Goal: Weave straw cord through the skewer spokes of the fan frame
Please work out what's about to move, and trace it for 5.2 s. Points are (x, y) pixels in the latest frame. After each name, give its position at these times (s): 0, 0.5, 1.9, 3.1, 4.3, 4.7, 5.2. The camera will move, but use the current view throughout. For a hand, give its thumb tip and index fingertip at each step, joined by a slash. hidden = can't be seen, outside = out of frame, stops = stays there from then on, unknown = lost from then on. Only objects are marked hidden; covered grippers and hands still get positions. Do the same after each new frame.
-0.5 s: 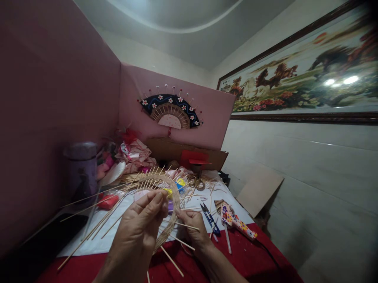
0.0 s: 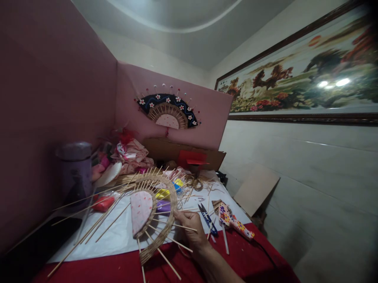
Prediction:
woven skewer fan frame: (152, 211) (157, 191) (163, 196) (155, 193) (154, 192) (151, 190) (147, 188)
thin straw cord: hidden hidden (185, 247) (179, 234) (179, 220) (175, 225) (179, 239)
right hand: (175, 210)/(175, 224) (174, 210)/(174, 222) (184, 203)/(179, 209) (182, 216)/(178, 213) (180, 235)/(174, 223) (180, 239)/(172, 231) (186, 240)/(176, 233)

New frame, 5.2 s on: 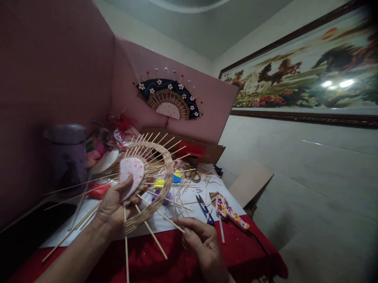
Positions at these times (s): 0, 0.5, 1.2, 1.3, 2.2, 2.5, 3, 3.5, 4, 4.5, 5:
woven skewer fan frame: (146, 177) (146, 178) (142, 172) (142, 171) (139, 173) (141, 177) (145, 176) (146, 171) (148, 176) (150, 177) (152, 175)
thin straw cord: (178, 228) (160, 223) (164, 230) (167, 231) (179, 233) (151, 230) (169, 236) hidden hidden hidden hidden
left hand: (137, 178)/(140, 176) (138, 179)/(141, 177) (135, 177)/(136, 175) (134, 175)/(136, 173) (132, 177)/(133, 175) (135, 179)/(138, 177) (143, 178)/(150, 179) (143, 177)/(152, 176) (143, 178)/(149, 174) (148, 180)/(154, 177) (151, 179)/(159, 181)
right hand: (185, 229)/(175, 223) (165, 235)/(154, 224) (169, 243)/(161, 227) (171, 246)/(163, 228) (155, 253)/(150, 232) (157, 243)/(144, 227) (159, 203)/(157, 212) (158, 199)/(161, 211) (153, 218)/(154, 195) (162, 197)/(161, 192) (161, 203)/(162, 194)

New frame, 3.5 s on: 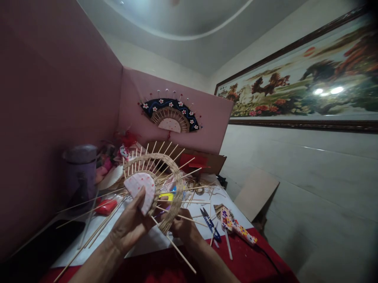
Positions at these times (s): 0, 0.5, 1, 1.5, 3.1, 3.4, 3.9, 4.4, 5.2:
woven skewer fan frame: (152, 186) (154, 190) (156, 191) (158, 189) (157, 182) (155, 179) (155, 178) (154, 178) (157, 184)
thin straw cord: hidden hidden hidden hidden (171, 236) (174, 241) (170, 243) (168, 244) (182, 229)
left hand: (150, 192)/(158, 191) (150, 192)/(155, 188) (154, 194)/(159, 191) (158, 194)/(165, 195) (164, 201)/(170, 204) (162, 197)/(172, 200) (157, 193)/(177, 204) (158, 195)/(177, 205) (158, 196)/(169, 206)
right hand: (164, 214)/(168, 226) (161, 233)/(160, 210) (168, 211)/(167, 206) (168, 217)/(168, 208) (171, 227)/(171, 232) (171, 234)/(174, 238) (173, 239)/(167, 249) (172, 241)/(163, 244) (186, 228)/(182, 238)

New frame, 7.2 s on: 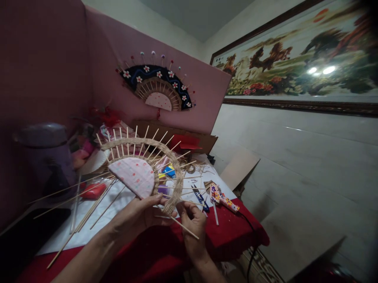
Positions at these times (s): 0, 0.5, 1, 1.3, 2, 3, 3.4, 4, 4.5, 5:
woven skewer fan frame: (146, 169) (147, 171) (152, 171) (153, 173) (155, 174) (157, 174) (160, 176) (161, 178) (151, 170) (151, 174)
thin straw cord: (178, 204) (188, 202) (193, 199) (196, 198) (190, 193) (193, 191) (198, 188) (193, 185) hidden hidden
left hand: (165, 196)/(171, 201) (163, 204)/(167, 202) (160, 208)/(163, 209) (158, 210)/(162, 208) (159, 214)/(168, 213) (156, 219)/(167, 219) (154, 221)/(167, 224) (152, 222)/(165, 223) (151, 215)/(165, 196) (160, 197)/(167, 189)
right hand: (178, 203)/(176, 204) (192, 202)/(190, 203) (200, 198)/(199, 199) (200, 194)/(201, 201) (190, 191)/(189, 197) (200, 188)/(200, 190) (203, 183)/(202, 187) (188, 184)/(193, 192) (171, 203)/(172, 209) (165, 206)/(160, 206)

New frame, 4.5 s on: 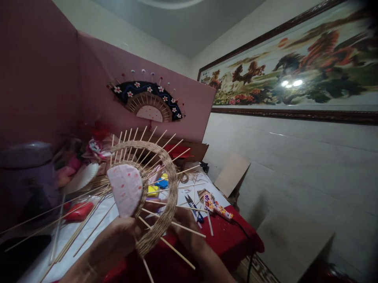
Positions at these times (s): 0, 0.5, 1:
woven skewer fan frame: (143, 184) (142, 188) (153, 176)
left hand: (142, 233)/(157, 210) (152, 212)/(159, 202) (174, 187)/(171, 187)
right hand: (164, 217)/(165, 224) (157, 221)/(153, 221) (169, 188)/(162, 196)

